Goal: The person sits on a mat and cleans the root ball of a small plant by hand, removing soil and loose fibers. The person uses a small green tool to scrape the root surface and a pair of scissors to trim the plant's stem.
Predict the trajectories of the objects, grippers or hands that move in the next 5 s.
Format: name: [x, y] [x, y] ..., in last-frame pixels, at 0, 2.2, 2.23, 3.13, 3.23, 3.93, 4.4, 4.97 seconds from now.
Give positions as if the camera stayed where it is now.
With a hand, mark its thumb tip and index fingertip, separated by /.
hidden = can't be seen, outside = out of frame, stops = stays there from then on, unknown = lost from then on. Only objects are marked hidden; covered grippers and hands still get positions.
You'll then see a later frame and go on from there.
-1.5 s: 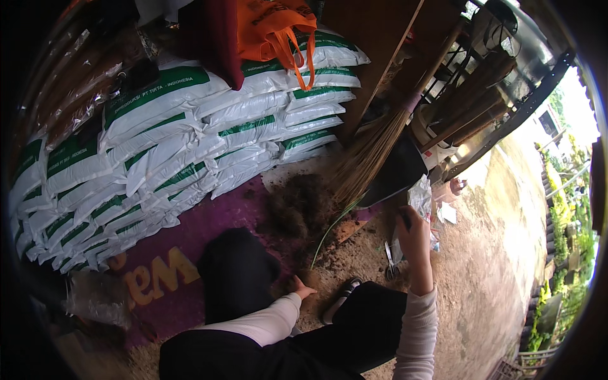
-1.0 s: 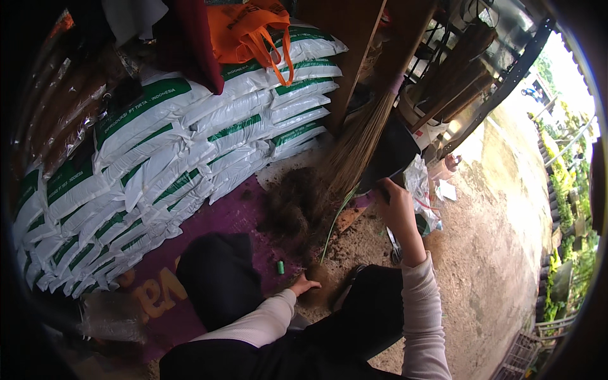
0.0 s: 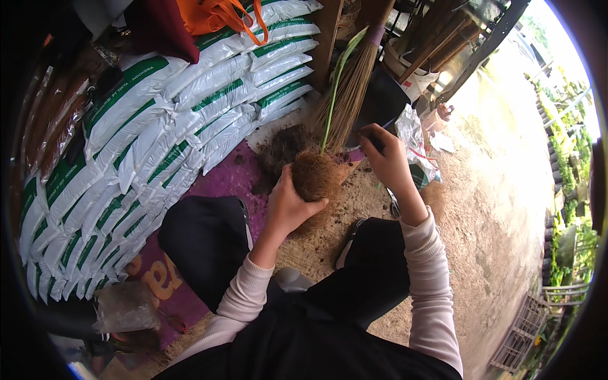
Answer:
plant with coconut-fiber root ball: [314, 179] [306, 180] [306, 181] [338, 248] [342, 251] [332, 205] [340, 216] [337, 215]
left hand: [326, 200]/[301, 165] [316, 195]/[293, 161] [316, 196]/[295, 161] [314, 273]/[341, 210] [321, 275]/[347, 212] [337, 225]/[322, 178] [338, 235]/[335, 194] [337, 232]/[332, 190]
right hand: [362, 138]/[359, 132] [369, 193]/[366, 188] [372, 194]/[369, 189] [353, 193]/[350, 185] [340, 190]/[338, 182] [427, 133]/[425, 123] [324, 185]/[333, 181] [314, 183]/[315, 176]

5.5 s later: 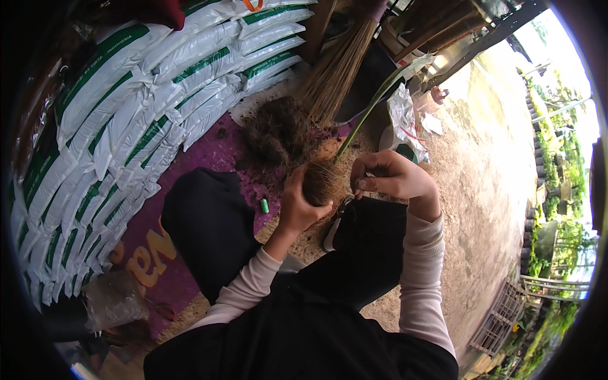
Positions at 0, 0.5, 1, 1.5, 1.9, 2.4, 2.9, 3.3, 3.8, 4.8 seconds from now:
plant with coconut-fiber root ball: [324, 183] [316, 178] [321, 183] [323, 185] [323, 186] [325, 185] [323, 181] [321, 177] [325, 180] [346, 211]
thin green thread: [348, 193] [364, 190] [375, 188] [369, 180] [372, 189] [331, 171] [339, 172] [344, 171] [352, 206] hidden
left hand: [328, 201]/[313, 164] [325, 192]/[306, 158] [329, 201]/[308, 155] [329, 203]/[306, 150] [327, 203]/[309, 153] [329, 207]/[306, 151] [333, 204]/[304, 157] [329, 199]/[303, 158] [327, 199]/[312, 161] [338, 228]/[351, 193]
right hand: [359, 187]/[354, 186] [440, 205]/[432, 209] [411, 199]/[405, 186] [405, 192]/[403, 187] [406, 199]/[404, 195] [410, 184]/[412, 171] [360, 182]/[360, 173] [366, 178]/[364, 167] [375, 200]/[366, 191] [346, 99]/[336, 94]

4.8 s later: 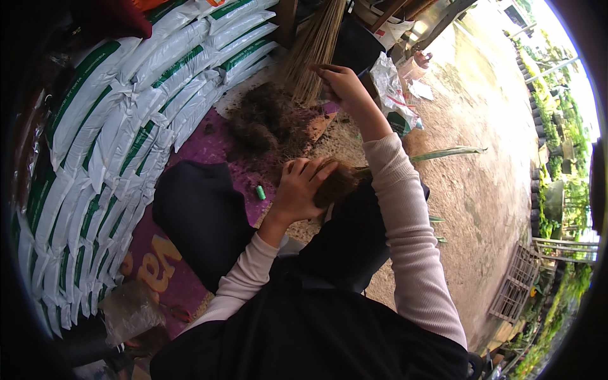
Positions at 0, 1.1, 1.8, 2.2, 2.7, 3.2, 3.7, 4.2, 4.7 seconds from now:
plant with coconut-fiber root ball: [334, 182] [305, 159] [290, 149] [292, 153] [309, 179] [317, 202] [326, 191] [318, 170] [322, 173]
thin green thread: hidden hidden [379, 195] [364, 183] [350, 173] [333, 159] hidden hidden hidden
left hand: [329, 201]/[336, 163] [311, 178]/[285, 135] [301, 167]/[274, 133] [297, 165]/[280, 136] [274, 197]/[290, 145] [274, 212]/[307, 167] [321, 206]/[318, 154] [320, 191]/[308, 148] [321, 195]/[313, 153]
right hand: [318, 71]/[308, 68] [355, 202]/[331, 201] [433, 221]/[419, 222] [428, 187]/[423, 187] [393, 161]/[388, 161] [348, 144]/[343, 139] [358, 96]/[354, 79] [327, 124]/[309, 118] [319, 145]/[312, 139]

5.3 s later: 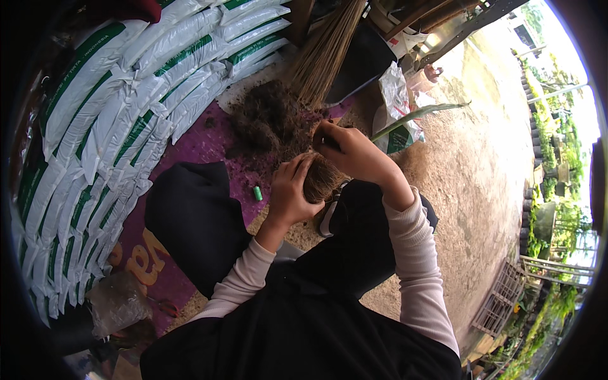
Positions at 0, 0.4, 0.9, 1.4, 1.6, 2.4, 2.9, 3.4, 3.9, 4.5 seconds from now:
plant with coconut-fiber root ball: [322, 178] [306, 167] [308, 168] [306, 176] [308, 177] [299, 193] [299, 208] [307, 167] [321, 178] [322, 179]
left hand: [319, 197]/[313, 153] [314, 184]/[293, 146] [316, 182]/[296, 143] [300, 177]/[292, 147] [293, 180]/[294, 150] [274, 182]/[313, 172] [279, 189]/[315, 183] [313, 188]/[296, 143] [319, 198]/[321, 156] [318, 199]/[318, 163]
right hand: [320, 149]/[317, 137] [328, 173]/[327, 164] [337, 179]/[338, 173] [339, 191]/[342, 186] [351, 178]/[354, 176] [343, 183]/[348, 182] [341, 177]/[338, 167] [387, 115]/[388, 103] [327, 152]/[323, 138] [314, 153]/[312, 146]

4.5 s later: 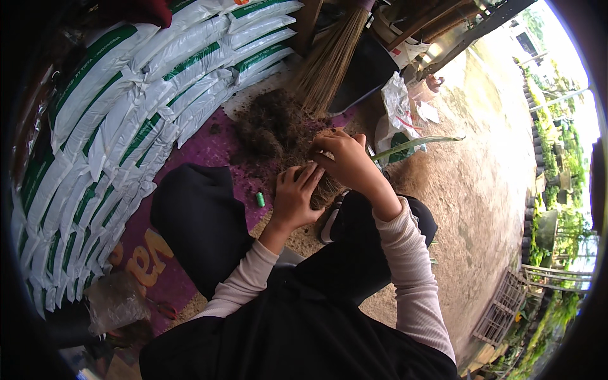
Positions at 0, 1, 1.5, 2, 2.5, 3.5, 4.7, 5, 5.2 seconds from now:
plant with coconut-fiber root ball: [324, 185] [317, 175] [331, 190] [311, 181] [310, 173] [299, 169] [319, 197] [313, 194] [311, 195]
left hand: [320, 204]/[320, 169] [320, 194]/[309, 153] [322, 207]/[333, 177] [318, 198]/[306, 161] [323, 193]/[299, 150] [313, 182]/[284, 150] [294, 203]/[319, 164] [283, 195]/[313, 167] [278, 198]/[311, 162]
right hand: [316, 159]/[315, 152] [326, 191]/[320, 181] [339, 119]/[338, 116] [309, 160]/[305, 150] [333, 178]/[330, 166] [321, 180]/[320, 169] [338, 180]/[336, 168] [340, 187]/[338, 173] [338, 190]/[335, 177]

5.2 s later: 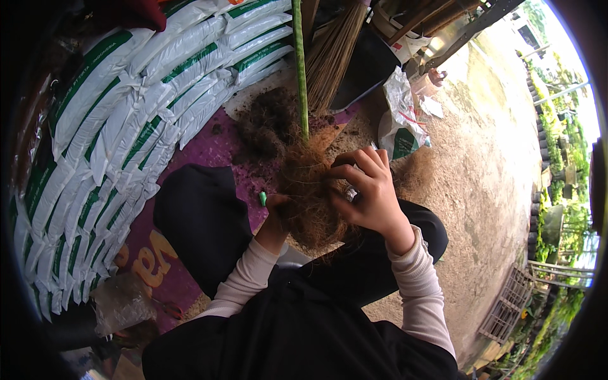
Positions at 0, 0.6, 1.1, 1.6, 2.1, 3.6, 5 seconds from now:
plant with coconut-fiber root ball: [311, 195] [309, 198] [312, 201] [315, 197] [315, 196] [320, 194] [331, 214]
left hand: [278, 198]/[311, 162] [287, 189]/[313, 166] [282, 193]/[314, 165] [283, 200]/[314, 162] [288, 200]/[315, 164] [317, 199]/[313, 156] [309, 224]/[327, 172]
right hand: [337, 190]/[334, 177] [348, 183]/[345, 169] [344, 182]/[342, 165] [342, 189]/[338, 171] [351, 184]/[347, 170] [335, 167]/[329, 157] [389, 142]/[386, 132]

